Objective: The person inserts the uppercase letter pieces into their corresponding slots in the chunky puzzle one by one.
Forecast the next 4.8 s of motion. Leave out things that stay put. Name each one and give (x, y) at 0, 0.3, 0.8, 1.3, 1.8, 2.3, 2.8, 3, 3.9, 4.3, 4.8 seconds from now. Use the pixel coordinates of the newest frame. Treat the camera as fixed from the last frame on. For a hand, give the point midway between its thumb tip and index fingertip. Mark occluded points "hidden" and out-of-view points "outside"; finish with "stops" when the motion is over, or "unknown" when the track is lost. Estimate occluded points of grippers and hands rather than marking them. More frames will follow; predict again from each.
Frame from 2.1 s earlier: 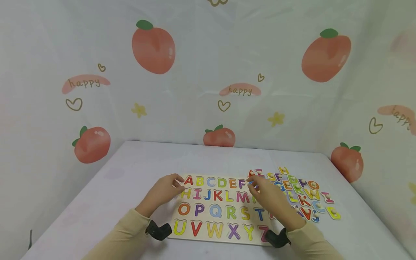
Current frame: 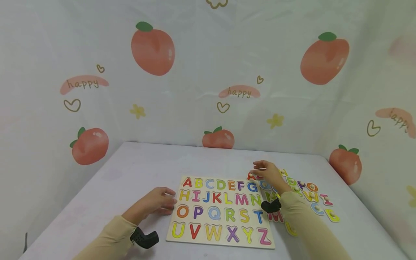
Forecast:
red letter A piece: (251, 176) (251, 176) (251, 176) (251, 176) (250, 176) (245, 170) (216, 168) (205, 172) (187, 182) stops
right hand: (252, 168) (250, 172) (250, 174) (250, 176) (249, 177) (243, 170) (215, 169) (203, 173) (184, 183) stops

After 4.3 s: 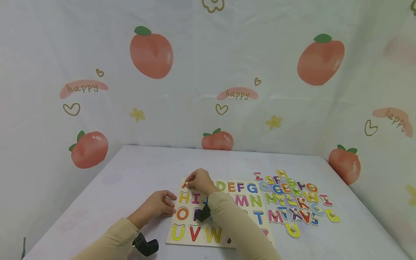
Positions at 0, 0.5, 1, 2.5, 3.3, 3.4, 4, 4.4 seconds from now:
right hand: (184, 186) (184, 183) (204, 175) (320, 192) (333, 212) (333, 213) (332, 217) (329, 208)

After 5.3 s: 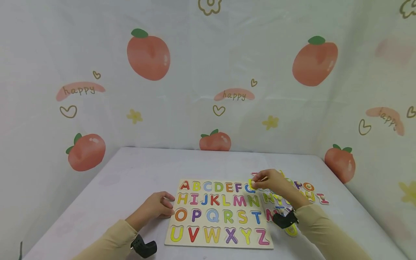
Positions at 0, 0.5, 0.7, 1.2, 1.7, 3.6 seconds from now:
yellow letter B piece: (254, 183) (217, 179) (209, 179) (197, 183) stops
right hand: (251, 185) (215, 180) (207, 181) (195, 184) (194, 186) (234, 170)

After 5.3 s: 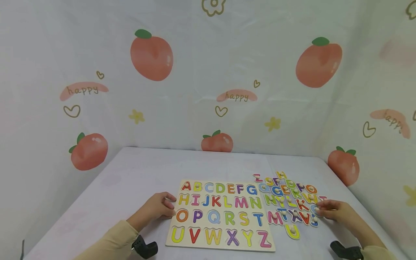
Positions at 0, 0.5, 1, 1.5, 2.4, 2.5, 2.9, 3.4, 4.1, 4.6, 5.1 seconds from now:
light blue letter C piece: (315, 209) (306, 203) (298, 196) (289, 189) (230, 181) (225, 181) (211, 186) stops

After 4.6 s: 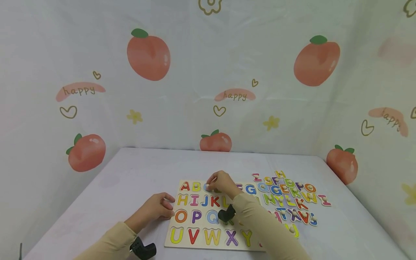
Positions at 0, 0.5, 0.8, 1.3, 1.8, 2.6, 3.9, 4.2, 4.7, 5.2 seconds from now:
green letter D piece: (291, 183) (291, 183) (291, 183) (291, 183) (291, 183) (291, 182) (288, 178) (277, 174) (257, 172) (232, 178)
right hand: (205, 188) (216, 179) (233, 176) (268, 183) (292, 179) (291, 179) (288, 179) (276, 176) (257, 173) (231, 180)

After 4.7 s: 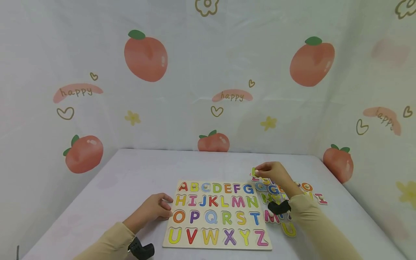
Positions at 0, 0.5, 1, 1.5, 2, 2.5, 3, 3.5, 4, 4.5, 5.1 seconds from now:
green letter D piece: (255, 172) (230, 178) (217, 186) stops
right hand: (254, 173) (229, 180) (216, 186) (214, 189) (213, 189) (214, 188) (231, 175) (264, 171) (279, 183) (280, 188) (280, 189)

